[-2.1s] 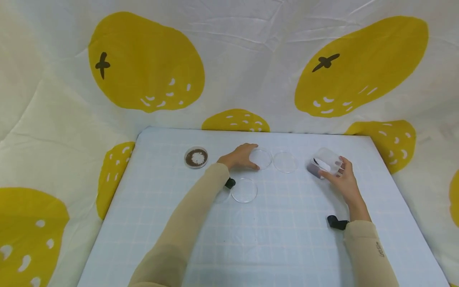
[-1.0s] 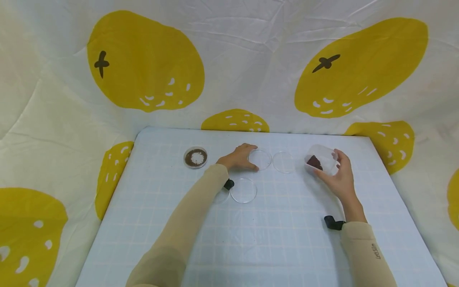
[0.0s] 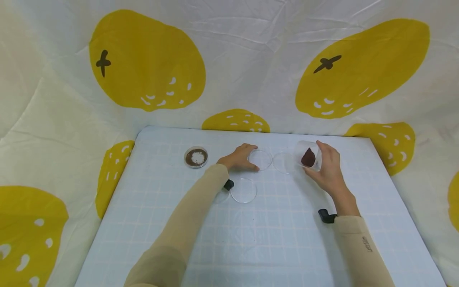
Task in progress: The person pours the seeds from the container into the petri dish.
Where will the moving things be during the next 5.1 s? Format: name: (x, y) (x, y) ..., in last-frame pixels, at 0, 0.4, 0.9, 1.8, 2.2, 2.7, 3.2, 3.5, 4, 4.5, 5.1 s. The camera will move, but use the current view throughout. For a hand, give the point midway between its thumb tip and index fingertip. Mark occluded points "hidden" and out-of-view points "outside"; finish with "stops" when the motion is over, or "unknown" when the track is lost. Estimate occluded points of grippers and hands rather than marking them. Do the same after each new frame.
clear plastic seed container: (307, 155) (299, 152) (289, 148) (275, 147) (272, 148) (270, 148) (270, 148) (270, 148) (270, 148) stops
right hand: (313, 156) (304, 153) (294, 150) (278, 150) (274, 149) (273, 149) stops

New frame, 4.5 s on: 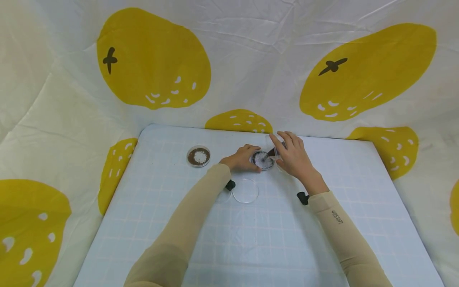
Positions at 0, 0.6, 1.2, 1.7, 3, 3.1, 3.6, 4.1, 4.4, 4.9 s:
clear plastic seed container: (273, 147) (275, 146) (276, 144) (274, 147) (281, 145) (284, 145) (293, 148) (310, 152) (319, 154) (330, 158)
right hand: (275, 148) (276, 147) (276, 145) (274, 147) (284, 145) (287, 144) (298, 146) (317, 151) (328, 155) (339, 158)

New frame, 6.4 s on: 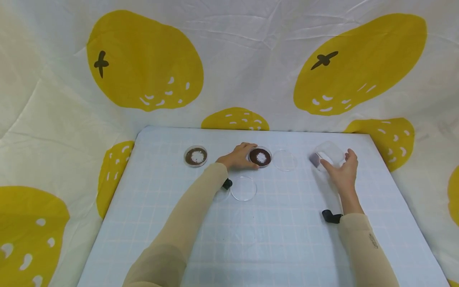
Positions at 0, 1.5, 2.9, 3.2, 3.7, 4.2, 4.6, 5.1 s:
clear petri dish lid: (285, 160) (285, 160) (285, 161) (285, 160) (286, 157) (285, 156) (282, 155) (277, 152)
right hand: (340, 154) (294, 164) (289, 161) (289, 160) (287, 156) (285, 154) (281, 153) (275, 150)

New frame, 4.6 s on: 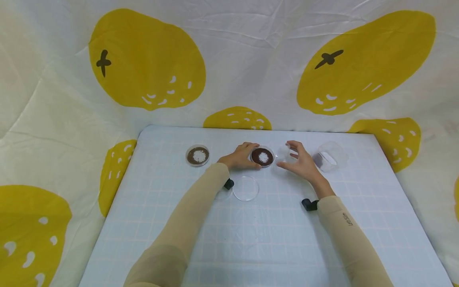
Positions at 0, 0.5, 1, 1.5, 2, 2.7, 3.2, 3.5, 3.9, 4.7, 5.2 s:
clear petri dish lid: (285, 155) (280, 152) (274, 151) (270, 152) (266, 153) (262, 153) stops
right hand: (283, 153) (277, 150) (272, 149) (268, 150) (264, 151) (260, 151) (258, 153) (258, 153) (259, 153) (276, 157) (280, 169)

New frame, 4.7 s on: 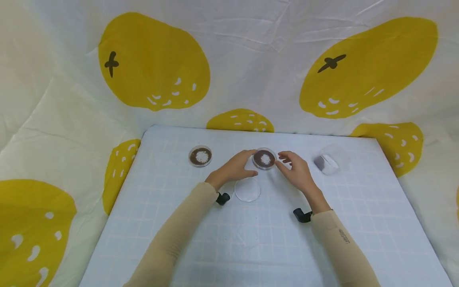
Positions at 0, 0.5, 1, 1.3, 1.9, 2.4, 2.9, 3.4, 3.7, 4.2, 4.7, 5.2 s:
clear plastic seed container: (331, 160) (331, 160) (331, 160) (331, 160) (331, 160) (331, 160) (331, 160) (330, 161) (327, 161) (321, 158) (306, 157) (287, 160)
left hand: (258, 163) (250, 183) (237, 188) (223, 188) (216, 188) stops
right hand: (278, 159) (282, 171) (288, 173) (306, 168) (347, 157) (345, 162) (342, 162) (340, 162) (338, 162) (329, 159) (312, 157) (292, 161)

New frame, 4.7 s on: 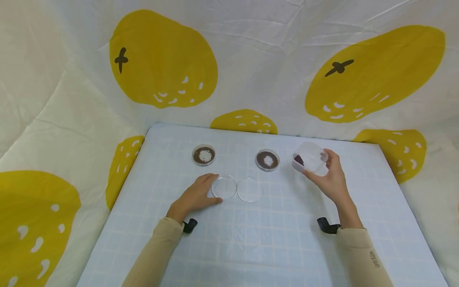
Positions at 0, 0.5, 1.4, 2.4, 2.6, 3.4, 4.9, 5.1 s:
clear plastic seed container: (311, 159) (292, 162) (257, 171) (243, 177) (242, 177) (238, 178) stops
right hand: (316, 160) (296, 163) (263, 173) (244, 180) (242, 180) (237, 183) stops

